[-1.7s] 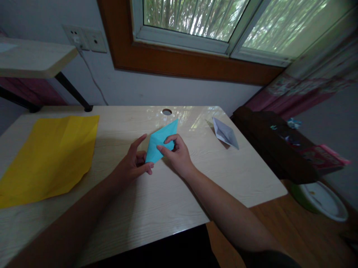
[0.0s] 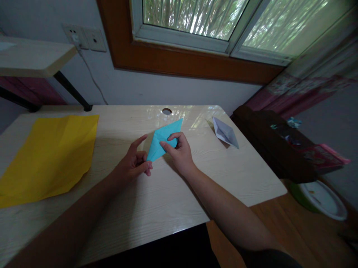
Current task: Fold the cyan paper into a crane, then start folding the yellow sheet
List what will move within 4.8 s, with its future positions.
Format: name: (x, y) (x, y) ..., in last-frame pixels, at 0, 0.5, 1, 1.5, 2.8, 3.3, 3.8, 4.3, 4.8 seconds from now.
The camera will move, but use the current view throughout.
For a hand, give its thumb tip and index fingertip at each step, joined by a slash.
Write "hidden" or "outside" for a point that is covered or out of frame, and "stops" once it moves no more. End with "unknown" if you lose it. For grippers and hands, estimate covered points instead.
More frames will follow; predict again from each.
cyan folded paper: (163, 141) (163, 141) (157, 146) (158, 147) (158, 146) (160, 142) (160, 140) (155, 143) (154, 142)
left hand: (152, 164)/(146, 136) (151, 162)/(146, 136) (148, 157)/(145, 136) (149, 159)/(147, 137) (153, 164)/(146, 136) (150, 158)/(143, 135) (146, 152)/(144, 138) (149, 157)/(144, 137) (147, 152)/(144, 137)
right hand: (162, 143)/(169, 141) (162, 143)/(169, 141) (156, 149)/(163, 145) (158, 148)/(164, 145) (159, 145)/(163, 144) (161, 144)/(165, 139) (162, 142)/(165, 138) (158, 146)/(158, 142) (163, 141)/(161, 138)

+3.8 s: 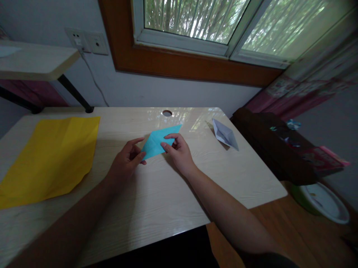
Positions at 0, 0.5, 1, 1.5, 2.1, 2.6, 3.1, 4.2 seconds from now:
cyan folded paper: (160, 141) (155, 144) (154, 144) (151, 150) (147, 149) stops
left hand: (146, 153)/(145, 140) (150, 158)/(145, 138) (147, 153)/(145, 139) (145, 152)/(143, 139) (140, 148)/(139, 138) (139, 148)/(139, 137) stops
right hand: (162, 144)/(165, 139) (158, 148)/(159, 144) (163, 143)/(162, 140) (162, 144)/(161, 145) (154, 153)/(156, 157) (150, 162)/(153, 161) (152, 158)/(152, 158) (154, 155)/(152, 156)

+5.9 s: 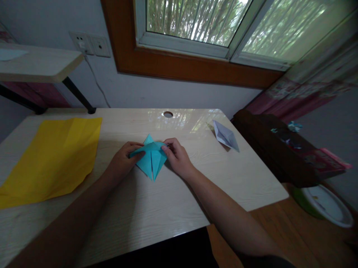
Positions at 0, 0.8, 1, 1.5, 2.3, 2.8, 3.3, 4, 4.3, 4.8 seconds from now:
cyan folded paper: (151, 156) (154, 155) (155, 155) (157, 153) (155, 153) (151, 148) (150, 148) (149, 149) stops
right hand: (163, 148)/(163, 147) (162, 148)/(162, 142) (162, 148)/(163, 141) (163, 146)/(164, 141) (167, 142)/(164, 141) (167, 143)/(163, 140) (164, 144)/(158, 144) (162, 148)/(156, 144) (158, 154)/(154, 146) (157, 157)/(155, 149)

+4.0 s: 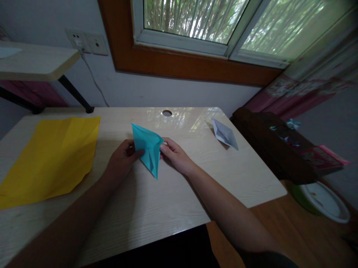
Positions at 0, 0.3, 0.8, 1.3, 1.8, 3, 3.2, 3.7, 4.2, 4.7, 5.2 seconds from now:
cyan folded paper: (148, 148) (148, 150) (148, 150) (147, 149) (150, 156) (149, 152) (148, 151) (147, 152) (149, 156) stops
left hand: (145, 151)/(141, 144) (145, 151)/(142, 144) (145, 149)/(142, 144) (143, 148)/(140, 146) (143, 152)/(143, 152) (140, 149)/(139, 149) (141, 150)/(139, 150) (143, 152)/(141, 150) (147, 155)/(145, 150) (148, 157)/(141, 140) (149, 157)/(140, 139)
right hand: (161, 147)/(155, 143) (157, 152)/(153, 144) (156, 156)/(154, 148) (160, 147)/(156, 148) (158, 151)/(158, 151) (164, 146)/(159, 144) (161, 148)/(158, 146) (156, 152)/(154, 148) (155, 155)/(155, 153) stops

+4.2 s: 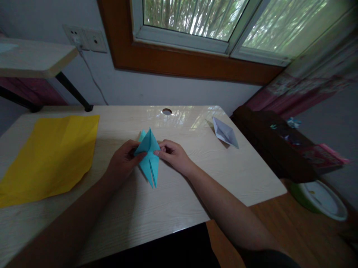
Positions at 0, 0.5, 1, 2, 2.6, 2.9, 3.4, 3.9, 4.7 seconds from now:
cyan folded paper: (149, 155) (148, 153) (147, 154) (144, 151) (147, 151) (146, 152) (146, 155) (149, 165) (152, 162)
left hand: (146, 154)/(145, 149) (148, 156)/(141, 139) (148, 155)/(139, 137) (148, 154)/(139, 133) (147, 155)/(138, 136) (148, 156)/(138, 135) (147, 151)/(143, 142) (148, 152)/(139, 135) (143, 148)/(138, 144)
right hand: (155, 153)/(155, 152) (156, 151)/(156, 150) (155, 152)/(155, 152) (155, 153)/(155, 139) (157, 150)/(155, 145) (158, 151)/(155, 146) (155, 153)/(155, 154) (153, 157)/(157, 161) (155, 153)/(158, 155)

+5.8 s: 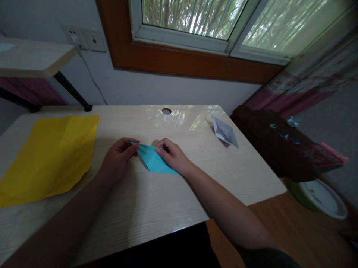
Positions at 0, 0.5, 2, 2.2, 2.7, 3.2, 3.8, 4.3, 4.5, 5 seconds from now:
cyan folded paper: (153, 159) (153, 159) (153, 156) (153, 156) (150, 154) (150, 154) (153, 148) (153, 147) (150, 147) (146, 152)
left hand: (140, 145)/(138, 143) (137, 143)/(136, 143) (137, 143)/(138, 140) (136, 142)/(136, 142) (131, 140)/(132, 142) unknown
right hand: (156, 149)/(158, 150) (156, 150)/(157, 148) (154, 158)/(153, 146) (154, 157)/(152, 146) (154, 153)/(154, 144) (154, 154)/(154, 144) (156, 149)/(159, 143) (161, 143)/(162, 151) (159, 144)/(160, 153) (155, 152)/(159, 161)

